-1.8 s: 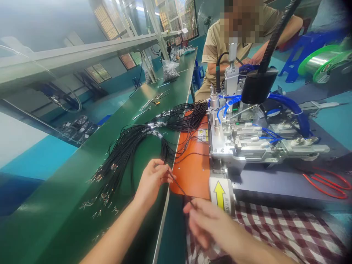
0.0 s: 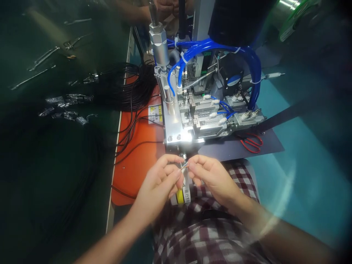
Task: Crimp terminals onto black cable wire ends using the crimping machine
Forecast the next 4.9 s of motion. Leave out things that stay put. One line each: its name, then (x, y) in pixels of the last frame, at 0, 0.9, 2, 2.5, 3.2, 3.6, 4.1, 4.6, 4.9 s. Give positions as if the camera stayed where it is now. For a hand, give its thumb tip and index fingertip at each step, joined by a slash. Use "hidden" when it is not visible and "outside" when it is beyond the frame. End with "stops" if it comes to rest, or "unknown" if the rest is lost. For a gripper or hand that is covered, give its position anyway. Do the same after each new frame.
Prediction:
left hand: (184, 169)/(183, 164) (181, 168)/(183, 163) (185, 170)/(184, 177) (186, 170)/(184, 178) (193, 183)/(187, 190) (187, 173)/(184, 179) (185, 174)/(182, 175) (180, 167)/(178, 174) (181, 169)/(179, 174)
right hand: (187, 163)/(188, 170) (185, 168)/(186, 174) (187, 172)/(191, 178) (189, 171)/(192, 176) (189, 172)/(198, 179) (190, 172)/(192, 175) (187, 170)/(191, 175) (181, 167)/(185, 172) (184, 171)/(186, 175)

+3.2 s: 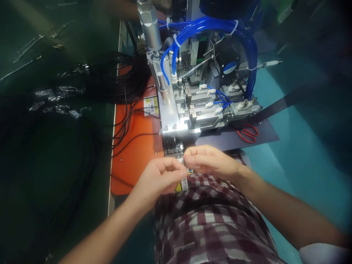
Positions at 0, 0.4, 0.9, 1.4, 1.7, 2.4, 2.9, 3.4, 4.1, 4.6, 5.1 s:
black cable with stripped wire ends: (125, 184) (124, 184) (124, 189) (122, 187) (122, 187) (120, 189) (126, 177) (128, 173) stops
left hand: (189, 170)/(184, 178) (183, 161)/(180, 167) (181, 162)/(178, 164) (176, 156)/(175, 163) (177, 157)/(176, 163) (179, 160)/(177, 170) (172, 158)/(177, 155) (171, 154)/(178, 147) stops
right hand: (185, 160)/(194, 167) (186, 160)/(188, 163) (183, 158)/(187, 164) (177, 156)/(181, 161) (180, 159)/(182, 163) (180, 160)/(186, 168) (187, 145)/(191, 154) (183, 142)/(188, 150) (185, 142)/(188, 150) stops

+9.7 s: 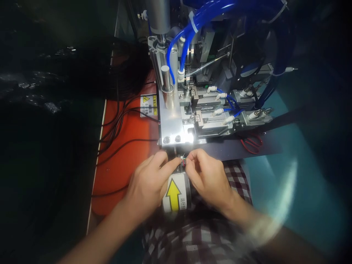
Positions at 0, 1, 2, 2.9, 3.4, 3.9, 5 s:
right hand: (190, 160)/(190, 164) (189, 161)/(189, 165) (186, 157)/(189, 162) (186, 158)/(188, 166) (189, 162)/(188, 167) (190, 148)/(188, 158) (186, 152)/(189, 165)

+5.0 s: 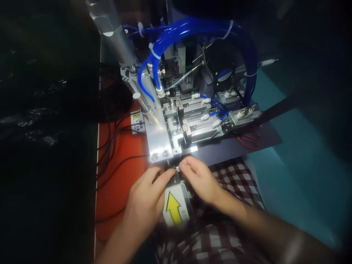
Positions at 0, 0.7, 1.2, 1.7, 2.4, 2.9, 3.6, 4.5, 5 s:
black cable with stripped wire ends: (112, 216) (111, 215) (111, 215) (112, 214) (112, 215) (110, 216) (117, 215) (124, 156) (128, 152)
left hand: (162, 181)/(173, 172) (162, 181)/(173, 173) (162, 180)/(173, 172) (162, 180)/(173, 173) (163, 179)/(173, 172) (164, 181)/(173, 172) (133, 189)/(143, 183) (123, 173)/(141, 160) (109, 200)/(117, 181)
right hand: (180, 163)/(186, 175) (184, 159)/(184, 173) (185, 163)/(187, 175) (183, 167)/(185, 172) (182, 162)/(185, 172) (178, 164)/(184, 172) (179, 167)/(186, 174) (227, 191)/(224, 192) (216, 236)/(223, 240)

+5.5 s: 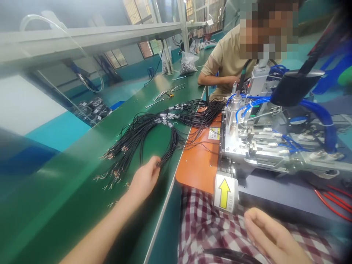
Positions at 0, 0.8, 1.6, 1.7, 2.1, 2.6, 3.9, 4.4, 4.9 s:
black cable with stripped wire ends: (158, 164) (190, 161) (198, 159) stops
left hand: (161, 167)/(165, 164) (219, 176)/(218, 182) (235, 170)/(239, 172) (235, 170)/(238, 173) (232, 170)/(232, 175) (233, 170)/(231, 173) stops
right hand: (236, 219)/(240, 233) (248, 173)/(241, 178) (241, 168)/(241, 173) (239, 167)/(241, 173) (243, 166)/(239, 166) (239, 163)/(239, 170) (234, 170)/(234, 178) (236, 168)/(235, 173) (235, 166)/(237, 171)

